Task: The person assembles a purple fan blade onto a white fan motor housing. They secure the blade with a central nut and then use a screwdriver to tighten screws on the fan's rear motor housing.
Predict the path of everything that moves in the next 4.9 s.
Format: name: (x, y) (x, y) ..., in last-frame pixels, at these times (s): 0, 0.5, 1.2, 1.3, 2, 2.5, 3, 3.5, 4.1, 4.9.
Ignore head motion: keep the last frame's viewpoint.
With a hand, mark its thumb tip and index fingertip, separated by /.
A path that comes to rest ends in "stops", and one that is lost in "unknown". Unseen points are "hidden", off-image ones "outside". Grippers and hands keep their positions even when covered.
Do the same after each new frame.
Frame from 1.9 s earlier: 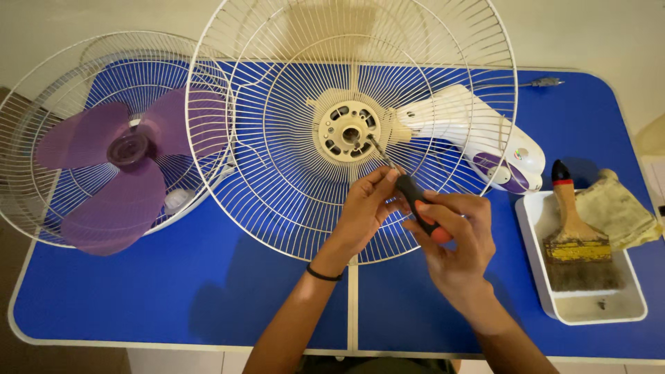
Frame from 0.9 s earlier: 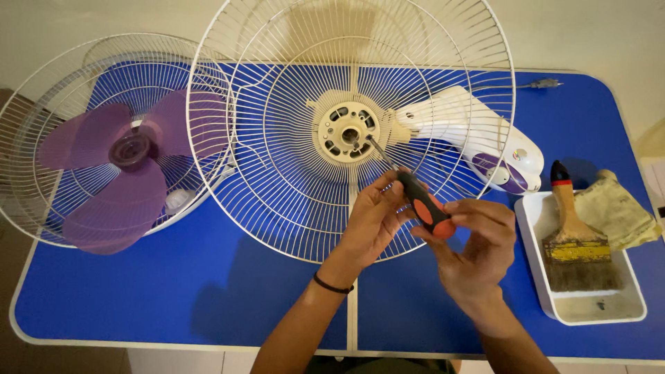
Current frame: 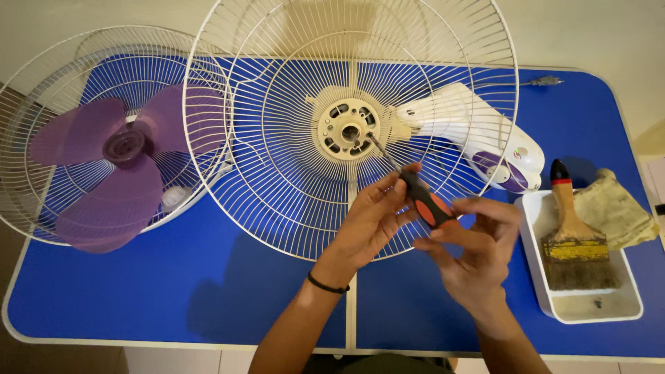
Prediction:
black and orange screwdriver: (416, 187) (420, 185) (409, 190) (409, 188) (421, 186) (421, 183) (422, 184) (425, 183) (424, 185) (431, 181)
left hand: (400, 181)/(422, 166) (401, 181)/(424, 167) (396, 173)/(420, 162) (396, 172)/(417, 162) (403, 182)/(420, 161) (406, 181)/(424, 161) (405, 178)/(423, 160) (407, 179)/(423, 158) (409, 179)/(425, 161) (414, 181)/(432, 163)
right hand: (414, 240)/(441, 232) (421, 233)/(455, 227) (419, 236)/(443, 233) (421, 239)/(443, 236) (428, 233)/(466, 225) (428, 237)/(468, 223) (427, 238)/(467, 219) (439, 237)/(474, 224) (446, 238)/(484, 225) (456, 223)/(500, 208)

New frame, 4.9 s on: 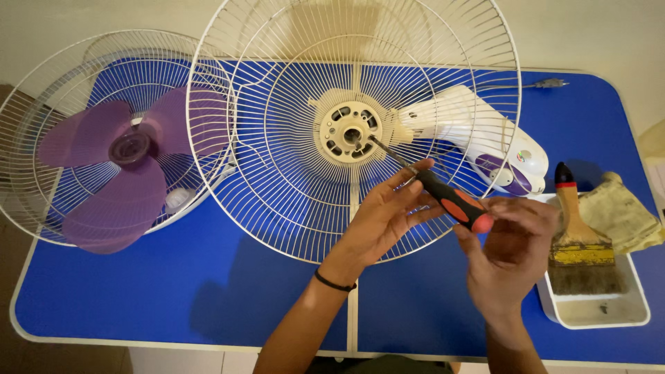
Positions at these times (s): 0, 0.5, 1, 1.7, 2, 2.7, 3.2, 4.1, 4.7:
black and orange screwdriver: (431, 184) (430, 184) (421, 186) (434, 187) (439, 188) (453, 202) (461, 204) (521, 193) (595, 213)
small metal screw: (371, 137) (370, 137) (370, 139) (368, 138) (367, 139) (371, 169) (372, 180) (404, 195) hidden
left hand: (414, 184)/(432, 165) (411, 175)/(428, 163) (403, 176)/(423, 161) (417, 185)/(433, 160) (419, 186)/(439, 165) (359, 169)/(384, 164) (361, 173)/(378, 178) (397, 189)/(400, 195) (468, 227)/(472, 222)
right hand: (457, 226)/(501, 211) (446, 241)/(489, 222) (447, 236)/(478, 224) (457, 226)/(493, 218) (467, 224)/(504, 218) (490, 229)/(526, 218) (509, 234)/(543, 214) (605, 203)/(602, 188) outside

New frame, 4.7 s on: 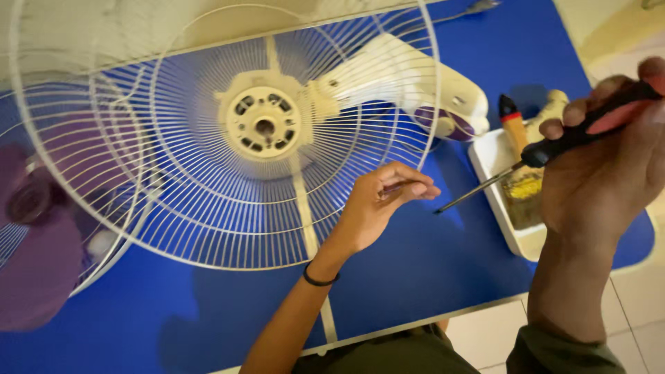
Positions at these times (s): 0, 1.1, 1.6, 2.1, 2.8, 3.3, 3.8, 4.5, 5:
black and orange screwdriver: (551, 149) (557, 172) (579, 174) (578, 174) (576, 177) (576, 183) (565, 184) (513, 160) (450, 237)
left hand: (422, 189)/(427, 182) (507, 158)/(499, 166) (503, 157)/(496, 168) (509, 166)/(505, 161) (509, 194)/(487, 146) (513, 197)/(487, 144) (501, 186)/(494, 152) (488, 192)/(485, 186) (451, 237)/(461, 222)
right hand: (649, 124)/(633, 99) (525, 169)/(528, 152) (520, 167)/(525, 160) (522, 168)/(527, 160) (514, 166)/(522, 160) (508, 166)/(511, 162) (500, 167)/(499, 152) (484, 159)/(481, 138) (427, 247)/(428, 221)

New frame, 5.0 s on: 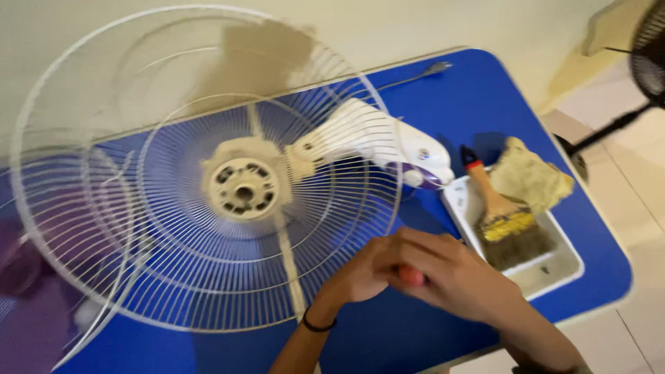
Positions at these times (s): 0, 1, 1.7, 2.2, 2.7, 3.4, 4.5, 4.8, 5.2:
black and orange screwdriver: (407, 275) (271, 268) (202, 276) (218, 273) (228, 269) (225, 264) (218, 248) (204, 252) (201, 264)
left hand: (417, 272)/(423, 258) (247, 243)/(256, 237) (191, 240)/(202, 233) (204, 238)/(213, 231) (213, 233)/(223, 227) (207, 233)/(206, 223) (205, 221)/(228, 223) (192, 237)/(184, 212) (208, 267)/(210, 226)
right hand: (389, 286)/(386, 263) (280, 326)/(281, 283) (213, 326)/(195, 315) (215, 334)/(219, 306) (218, 326)/(235, 300) (212, 324)/(230, 295) (204, 302)/(198, 279) stops

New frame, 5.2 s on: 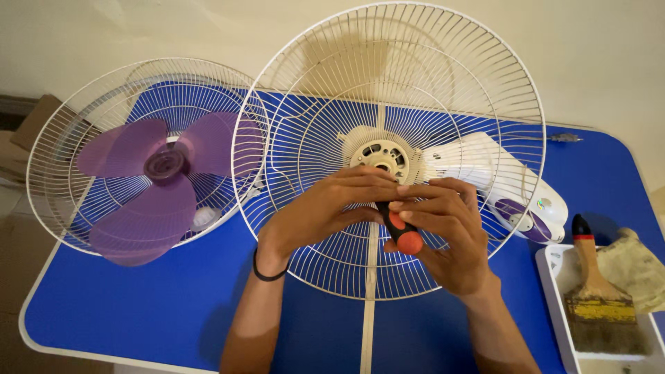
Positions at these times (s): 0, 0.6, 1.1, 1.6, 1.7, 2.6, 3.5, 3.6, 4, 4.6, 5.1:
left hand: (381, 223)/(405, 190) (372, 217)/(393, 196) (370, 220)/(400, 193) (370, 221)/(397, 195) (371, 222)/(395, 193) (384, 221)/(393, 194) (384, 223)/(391, 198) (385, 224)/(394, 197) (375, 217)/(390, 189) (376, 225)/(400, 195) (383, 216)/(396, 191)
right hand: (383, 246)/(404, 217) (370, 246)/(395, 215) (370, 250)/(406, 225) (372, 245)/(401, 225) (378, 241)/(394, 221) (377, 239)/(406, 210) (375, 246)/(387, 214) (382, 241)/(392, 213) (389, 240)/(389, 210) (390, 240)/(392, 211) (381, 246)/(394, 207)

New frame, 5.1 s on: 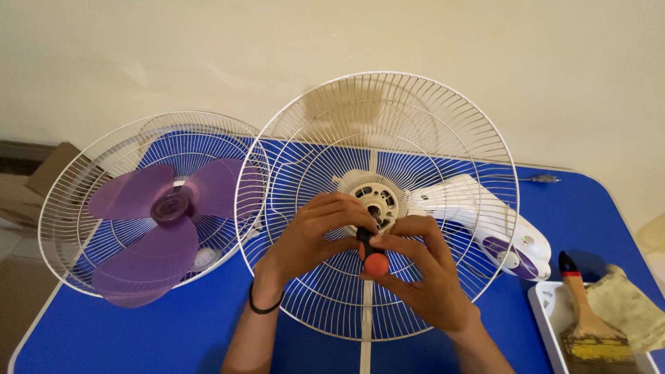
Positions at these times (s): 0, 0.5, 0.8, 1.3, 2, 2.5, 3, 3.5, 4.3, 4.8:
right hand: (364, 280)/(373, 243) (374, 272)/(376, 243) (366, 280)/(378, 243) (376, 268)/(382, 241) (378, 268)/(388, 243) (370, 270)/(385, 240) (366, 287)/(382, 241) (371, 275)/(389, 241) (366, 283)/(378, 255) (370, 276)/(384, 244)

